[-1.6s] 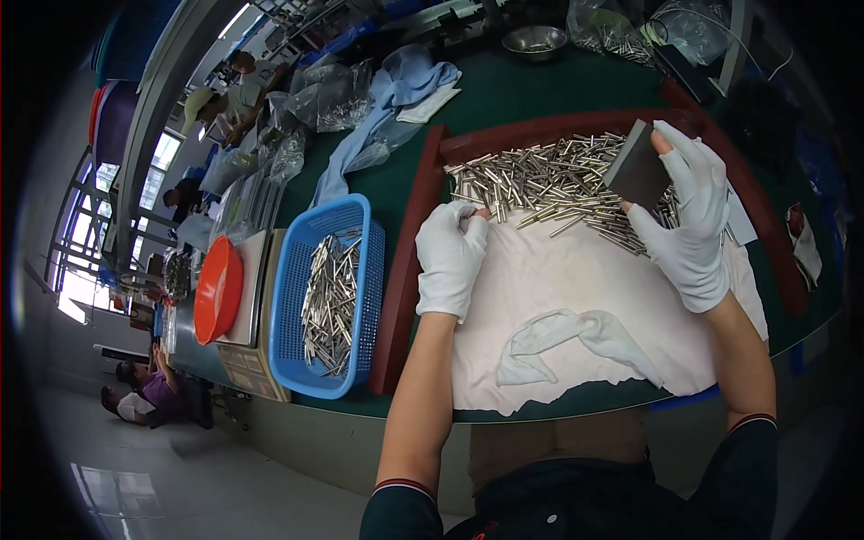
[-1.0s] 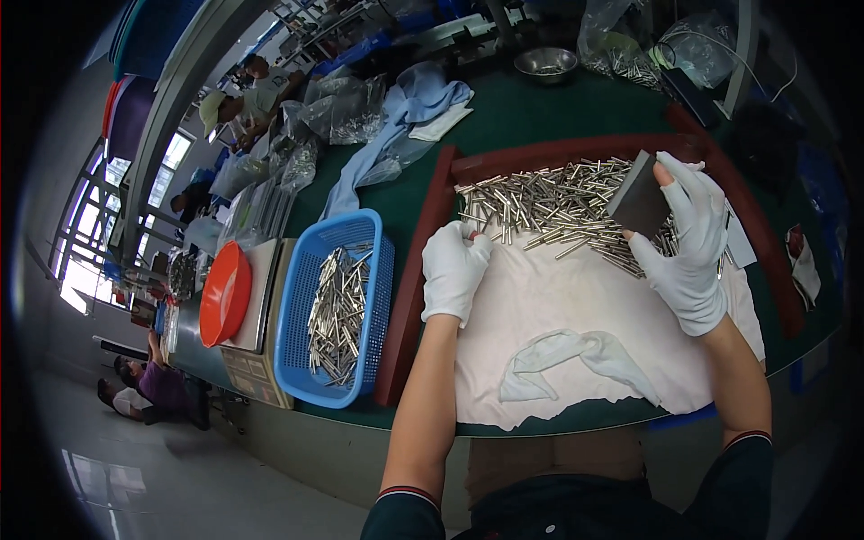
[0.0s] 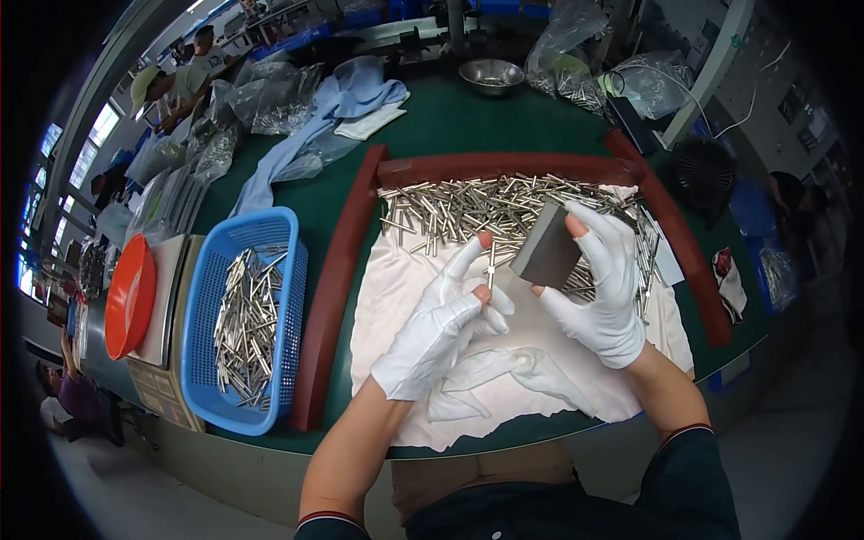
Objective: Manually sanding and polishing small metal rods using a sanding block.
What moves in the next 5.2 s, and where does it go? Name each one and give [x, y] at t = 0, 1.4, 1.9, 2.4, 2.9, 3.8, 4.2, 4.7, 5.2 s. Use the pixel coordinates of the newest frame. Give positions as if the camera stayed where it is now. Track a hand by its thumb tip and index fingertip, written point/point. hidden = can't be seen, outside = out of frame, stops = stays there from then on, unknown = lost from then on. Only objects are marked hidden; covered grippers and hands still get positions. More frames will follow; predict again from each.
gray sanding block: [547, 247] [538, 260] [536, 255] [538, 253] [536, 254] [539, 257] [573, 227] [551, 257] [544, 260]
small metal rod: [491, 266] [516, 297] [520, 297] [520, 297] [519, 297] [508, 284] [492, 271] [505, 275] [510, 285]
left hand: [488, 288]/[483, 242] [519, 313]/[515, 264] [521, 317]/[517, 266] [521, 318]/[515, 265] [518, 317]/[509, 265] [511, 311]/[500, 259] [497, 304]/[485, 249] [509, 308]/[495, 253] [519, 317]/[503, 262]
right hand: [548, 285]/[564, 215] [535, 306]/[554, 223] [533, 304]/[553, 220] [533, 305]/[554, 220] [534, 305]/[553, 220] [537, 303]/[555, 223] [562, 275]/[591, 194] [545, 295]/[577, 226] [538, 301]/[566, 232]

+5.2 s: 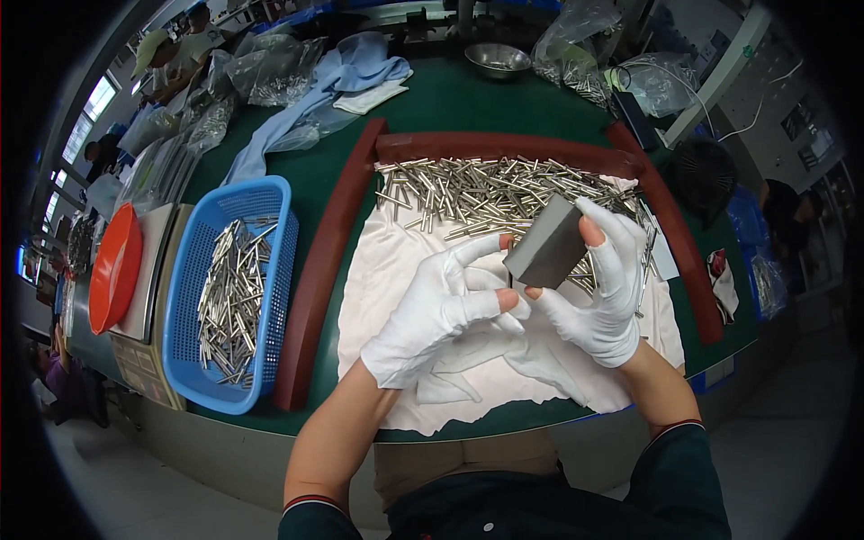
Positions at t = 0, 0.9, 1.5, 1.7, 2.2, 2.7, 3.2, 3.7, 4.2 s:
gray sanding block: [547, 243] [547, 242] [549, 245] [547, 248] [544, 245] [583, 214] [551, 236] [548, 236] hidden
small metal rod: [509, 266] [515, 262] [515, 267] [521, 285] [517, 278] [485, 242] [500, 247] [502, 253] [504, 254]
left hand: [519, 298]/[502, 244] [517, 301]/[502, 234] [523, 302]/[503, 238] [525, 306]/[509, 243] [522, 307]/[507, 248] [490, 279]/[471, 218] [505, 286]/[488, 221] [508, 289]/[496, 227] [507, 295]/[496, 228]
right hand: [536, 285]/[573, 214] [538, 283]/[581, 222] [534, 291]/[587, 221] [536, 291]/[584, 221] [534, 294]/[577, 226] [560, 264]/[608, 187] [538, 281]/[580, 202] [534, 282]/[576, 201] unknown

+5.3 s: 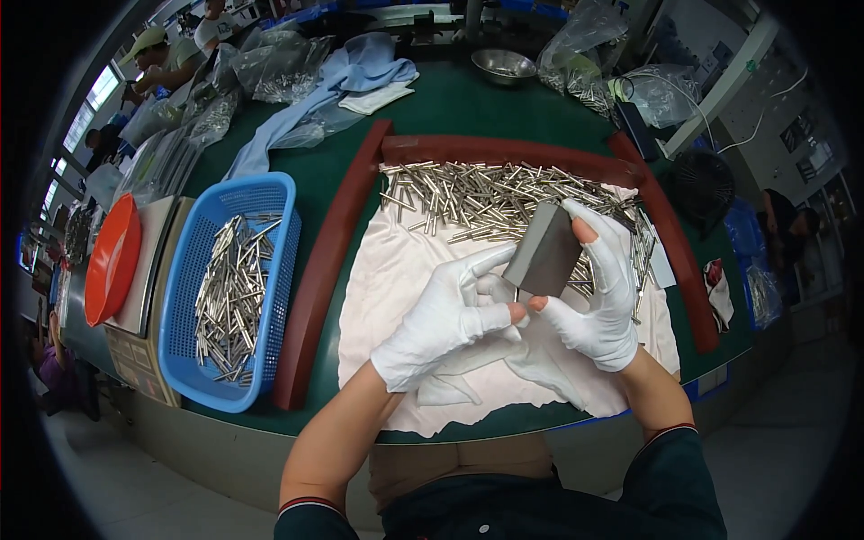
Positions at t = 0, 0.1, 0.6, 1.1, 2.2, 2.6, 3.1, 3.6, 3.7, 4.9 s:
gray sanding block: [544, 251] [544, 246] [547, 247] [546, 251] [544, 245] [567, 241] [564, 240] [557, 247] [556, 245] [547, 248]
small metal rod: [517, 289] [515, 284] [524, 291] [526, 298] [513, 278] [533, 272] [533, 269] [526, 276] [525, 276] [496, 266]
left hand: [519, 306]/[510, 244] [521, 309]/[513, 249] [525, 315]/[522, 256] [529, 314]/[526, 256] [526, 300]/[513, 243] [533, 306]/[529, 240] [530, 303]/[524, 237] [524, 306]/[522, 236] [522, 306]/[520, 236] [512, 305]/[483, 234]
right hand: [534, 296]/[570, 214] [534, 295]/[570, 214] [535, 297]/[572, 214] [534, 299]/[570, 219] [536, 290]/[579, 220] [565, 277]/[601, 213] [559, 277]/[595, 216] [558, 279]/[585, 221] [555, 280]/[585, 216] [528, 293]/[568, 215]

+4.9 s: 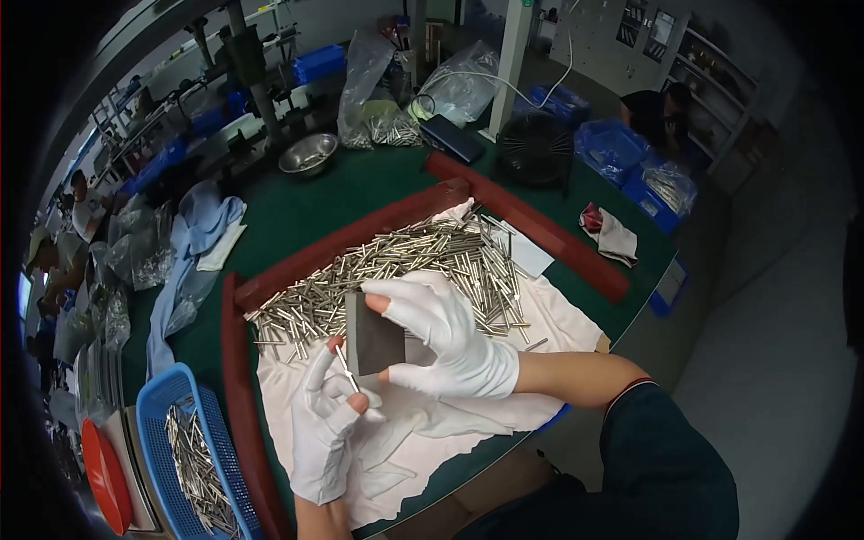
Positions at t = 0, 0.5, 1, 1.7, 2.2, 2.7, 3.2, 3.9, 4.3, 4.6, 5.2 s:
gray sanding block: [374, 333] [370, 347] [379, 330] [384, 309] [377, 328] [374, 332] [367, 348] [374, 344] [379, 334] [377, 344] [380, 317]
left hand: [367, 400]/[331, 343] [360, 398]/[324, 343] [366, 392]/[339, 337] [364, 391]/[344, 334] [366, 395]/[347, 335] [369, 392]/[346, 336] [376, 391]/[344, 340] [376, 390]/[341, 336] stops
right hand: [389, 373]/[368, 301] [385, 377]/[361, 308] [396, 366]/[372, 299] [403, 352]/[379, 288] [401, 361]/[375, 290] [402, 365]/[365, 306] [404, 361]/[360, 344] [404, 362]/[369, 331] [403, 356]/[380, 329] [402, 357]/[373, 334] [401, 345]/[378, 284]

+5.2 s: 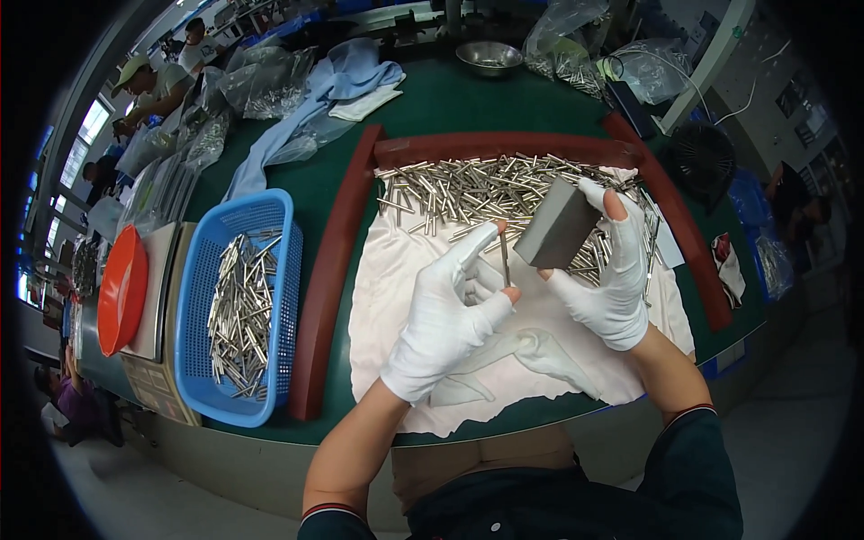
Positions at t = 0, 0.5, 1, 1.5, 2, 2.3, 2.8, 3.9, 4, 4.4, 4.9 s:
gray sanding block: [558, 225] [544, 240] [548, 231] [543, 238] [543, 236] [545, 228] [537, 237] [543, 239] stops
small metal rod: [505, 259] [509, 264] [502, 252] [504, 261] [490, 245] [491, 253] [498, 258] [501, 256] [511, 265] [512, 266] [506, 258]
right hand: [550, 264]/[590, 191] [545, 283]/[575, 192] [552, 275]/[562, 195] [543, 280]/[566, 190] [552, 273]/[557, 196] [548, 270]/[570, 184] [542, 277]/[560, 192] [540, 281]/[565, 190] [539, 283]/[564, 192] [540, 276]/[570, 191] [541, 280]/[572, 197]

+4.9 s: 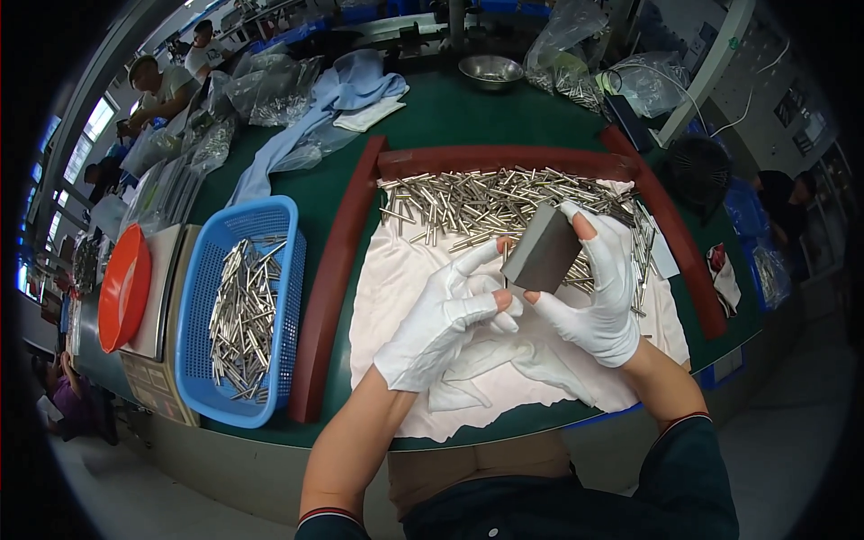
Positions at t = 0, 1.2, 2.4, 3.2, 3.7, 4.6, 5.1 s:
gray sanding block: [543, 248] [592, 209] [577, 218] [568, 221] [566, 225] [560, 229] [558, 231]
small metal rod: [505, 267] [328, 217] hidden hidden hidden hidden hidden
small metal rod: hidden hidden hidden [389, 198] [458, 232] [491, 262] [491, 257]
left hand: [510, 296]/[502, 242] [344, 215]/[360, 207] [338, 211]/[342, 203] [390, 235]/[389, 230] [461, 247]/[449, 217] [500, 283]/[488, 233] [500, 285]/[481, 228]
right hand: [538, 289]/[568, 208] [577, 245]/[631, 186] [557, 257]/[613, 185] [554, 256]/[602, 186] [553, 263]/[600, 191] unknown

